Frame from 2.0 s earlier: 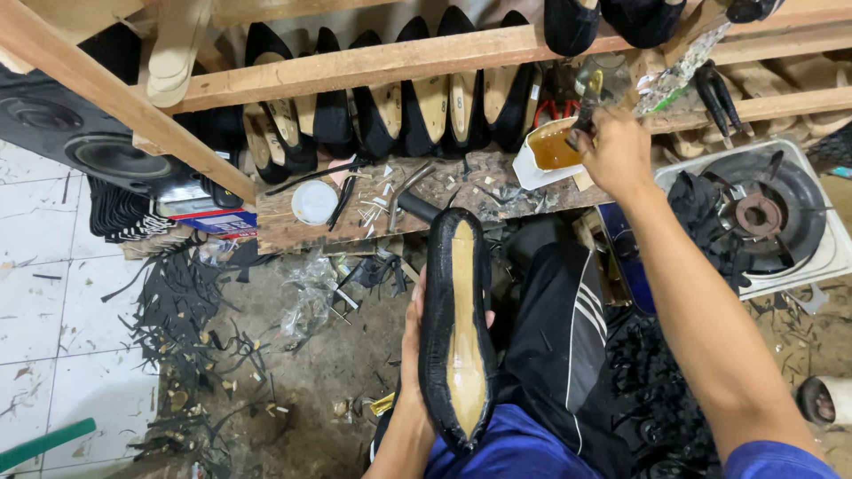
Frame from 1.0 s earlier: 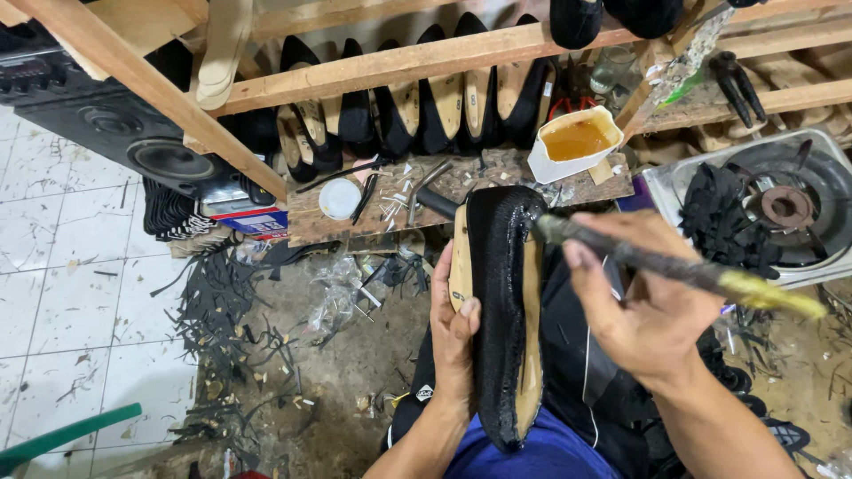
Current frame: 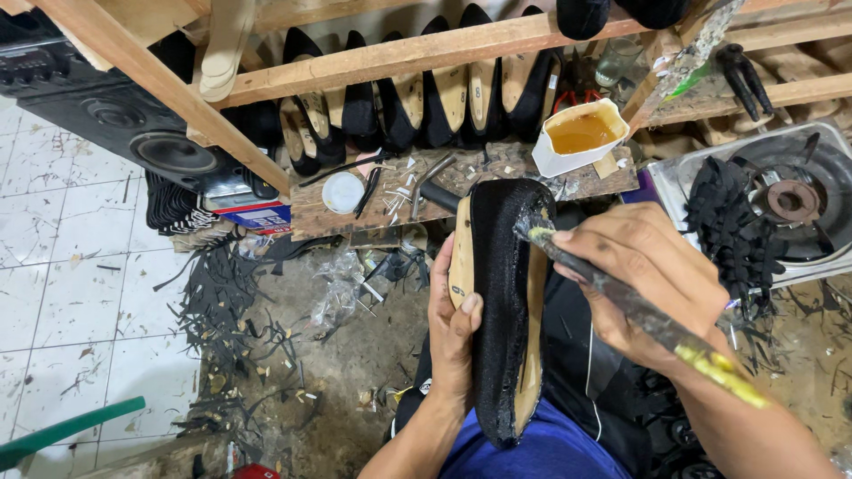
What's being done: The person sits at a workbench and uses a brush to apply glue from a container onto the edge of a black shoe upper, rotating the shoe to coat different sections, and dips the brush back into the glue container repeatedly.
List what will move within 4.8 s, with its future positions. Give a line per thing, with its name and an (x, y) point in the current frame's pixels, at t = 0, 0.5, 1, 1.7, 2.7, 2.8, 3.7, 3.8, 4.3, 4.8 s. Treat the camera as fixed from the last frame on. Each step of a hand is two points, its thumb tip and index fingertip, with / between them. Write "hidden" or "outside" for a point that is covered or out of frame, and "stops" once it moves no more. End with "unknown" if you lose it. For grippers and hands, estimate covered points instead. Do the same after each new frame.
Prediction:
glue brush with yellow-tipped handle: (636, 310) (621, 322) (597, 365) (607, 370) (583, 393) (567, 411) (643, 318) (596, 391) (577, 424) (654, 256)
left hand: (479, 296)/(458, 233) (465, 296)/(471, 233) (455, 296)/(462, 236) (464, 276)/(466, 223) (460, 265)/(466, 219) (460, 270)/(466, 223) (469, 278)/(470, 225) (469, 276)/(468, 226) (470, 275)/(468, 226) (481, 276)/(480, 222)
right hand: (554, 255)/(569, 233) (566, 293)/(565, 240) (541, 324)/(543, 287) (548, 320)/(553, 287) (538, 330)/(536, 299) (524, 348)/(531, 327) (561, 313)/(549, 287) (540, 340)/(539, 312) (553, 365)/(536, 342) (563, 298)/(563, 273)

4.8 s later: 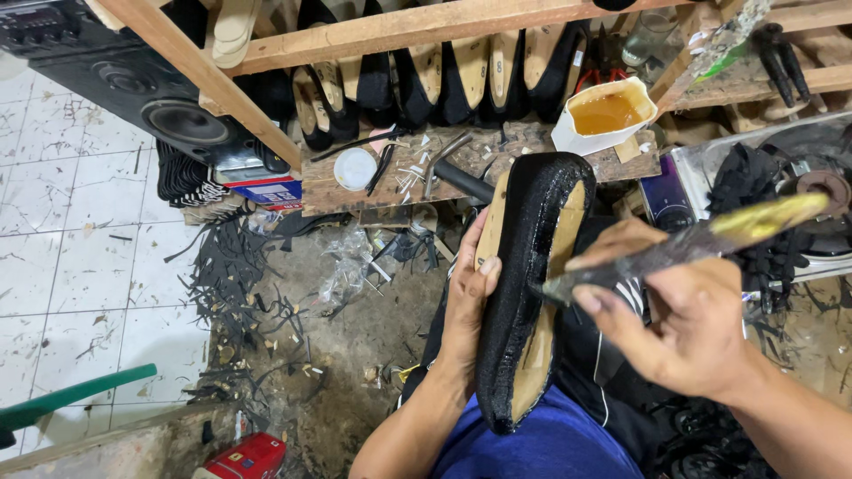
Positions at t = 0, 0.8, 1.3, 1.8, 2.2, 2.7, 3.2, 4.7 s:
black shoe on a wooden last: (530, 290) (532, 299) (525, 298) (520, 295) (512, 295) (493, 276) (509, 248) (517, 292)
glue brush with yellow-tipped handle: (679, 247) (726, 198) (733, 199) (738, 160) (657, 296) (785, 255) (595, 294) (670, 320)
left hand: (496, 261)/(495, 206) (497, 276)/(498, 212) (494, 281)/(493, 210) (483, 287)/(485, 213) (463, 284)/(484, 218) (472, 241)/(498, 213) (476, 205)/(519, 203) (497, 269)/(482, 212)
right hand: (580, 287)/(581, 262) (617, 219)/(622, 199) (624, 219)/(632, 202) (635, 195)/(645, 180) (595, 248)/(593, 225) (765, 267)/(775, 255) (566, 271)/(548, 249) (643, 260)/(636, 230)

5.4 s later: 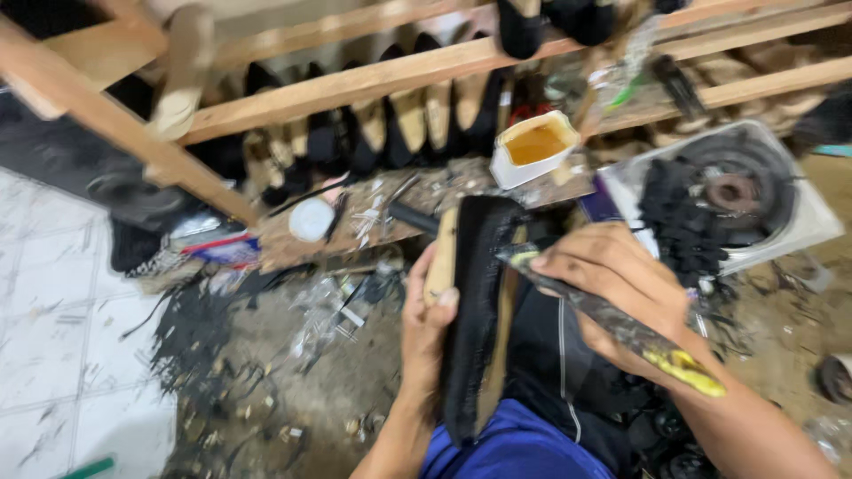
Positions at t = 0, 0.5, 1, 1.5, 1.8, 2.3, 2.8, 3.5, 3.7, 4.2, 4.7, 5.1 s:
black shoe on a wooden last: (475, 317) (452, 300) (461, 265) (602, 266) (588, 92) outside outside outside outside outside stops
glue brush with yellow-tipped handle: (612, 319) (502, 410) (607, 220) (667, 166) (712, 177) (705, 215) (699, 220) (687, 224) (682, 224) (644, 235) (636, 236) (654, 234)
left hand: (455, 300)/(441, 247) (414, 267)/(460, 256) (411, 246)/(446, 228) (505, 331)/(504, 266) (527, 204)/(510, 170) outside outside outside outside (519, 50)/outside outside outside
right hand: (566, 302)/(552, 259) (494, 391)/(474, 364) (574, 212)/(587, 184) (633, 169)/(622, 137) (668, 178)/(660, 189) (659, 214)/(671, 170) (648, 220)/(632, 224) (641, 224)/(623, 233) (636, 226)/(619, 206) (602, 240)/(610, 199) (595, 239)/(604, 201) (613, 241)/(625, 198)

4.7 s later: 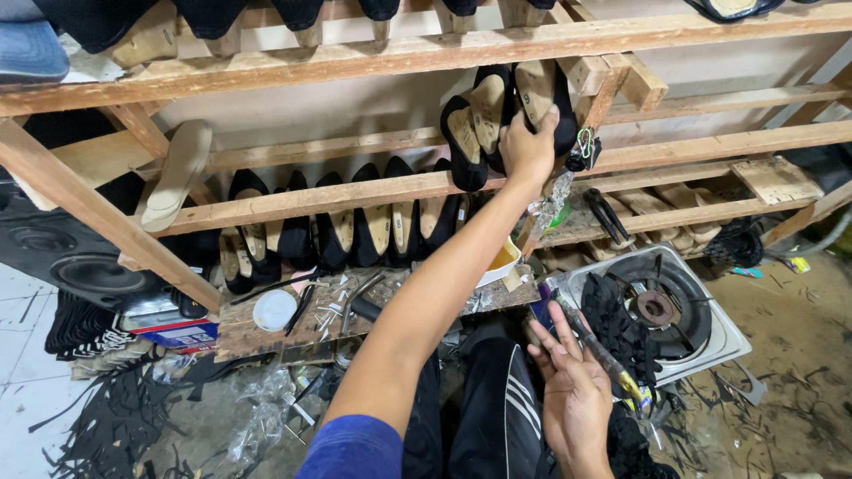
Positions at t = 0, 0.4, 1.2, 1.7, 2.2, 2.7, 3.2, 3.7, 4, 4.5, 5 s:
glue brush with yellow-tipped handle: (596, 349) (612, 347) (636, 319) (599, 243) (529, 233) (527, 224) (581, 266) (553, 356) (554, 364) (540, 386) (545, 421)
black shoe on a wooden last: (545, 106) (527, 112) (518, 393) (492, 395) (436, 414) (419, 404) (433, 391) (441, 392) (443, 391) (443, 393) (437, 388)
left hand: (555, 111)/(525, 112) (510, 114)/(526, 115) (446, 372)/(501, 356) (446, 386)/(481, 334) (407, 417)/(426, 360) (391, 410)/(408, 360) (406, 385)/(417, 339) (419, 399)/(419, 341) (421, 404)/(420, 344) (419, 403)/(420, 342) (417, 401)/(412, 339)
right hand: (560, 349)/(566, 313) (577, 352)/(584, 312) (628, 323)/(616, 286) (581, 238)/(569, 243) (517, 252)/(524, 248) (511, 244)/(526, 244) (538, 288)/(540, 281) (493, 351)/(496, 334) (496, 352)/(501, 333) (487, 365)/(490, 348) (493, 391)/(494, 377)

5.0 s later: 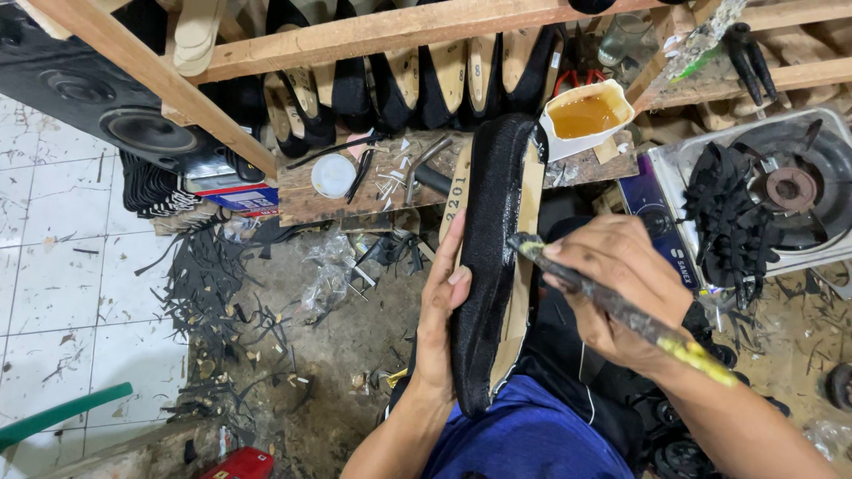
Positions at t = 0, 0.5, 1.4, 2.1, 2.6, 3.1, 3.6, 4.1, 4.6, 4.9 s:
glue brush with yellow-tipped handle: (619, 309) (619, 323) (598, 382) (719, 149) (601, 91) (653, 88) (639, 278) (646, 235) (650, 264) (655, 281)
black shoe on a wooden last: (495, 263) (499, 257) (493, 249) (483, 256) (489, 277) (491, 249) (493, 229) stops
left hand: (466, 276)/(463, 209) (461, 271)/(465, 206) (458, 266)/(465, 201) (447, 253)/(454, 198) (442, 271)/(461, 217) (450, 250)/(462, 194) (462, 246)/(458, 181) (471, 248)/(463, 177) stops
right hand: (557, 271)/(562, 256) (552, 271)/(553, 256) (548, 332)/(541, 295) (644, 158)/(646, 148) (590, 113)/(606, 109) (608, 119)/(613, 114) (550, 253)/(554, 229) (562, 244)/(561, 226) (556, 270)/(556, 244) (557, 275)/(559, 249)

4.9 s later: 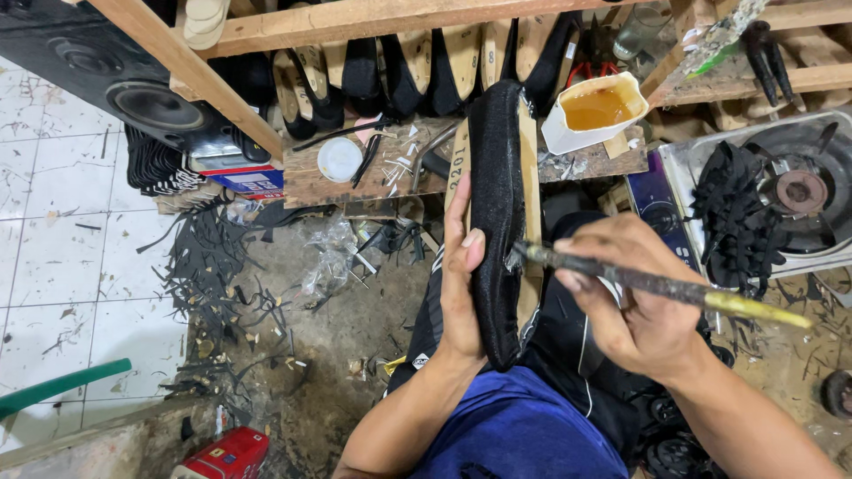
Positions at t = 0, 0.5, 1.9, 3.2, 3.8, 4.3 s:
glue brush with yellow-tipped handle: (659, 285) (631, 357) (633, 331) (668, 85) (640, 87) (666, 245)
black shoe on a wooden last: (501, 224) (502, 223) (511, 233) (501, 261) (495, 252) (531, 226)
left hand: (476, 240)/(470, 171) (477, 236)/(474, 171) (478, 226)/(490, 178) (532, 319)/(452, 234) (532, 301)/(456, 241) (571, 279)/(503, 224)
right hand: (561, 274)/(564, 248) (556, 295)/(557, 281) (545, 316)/(543, 281) (622, 103)/(626, 99) (628, 110)/(650, 108) (582, 238)/(590, 220)

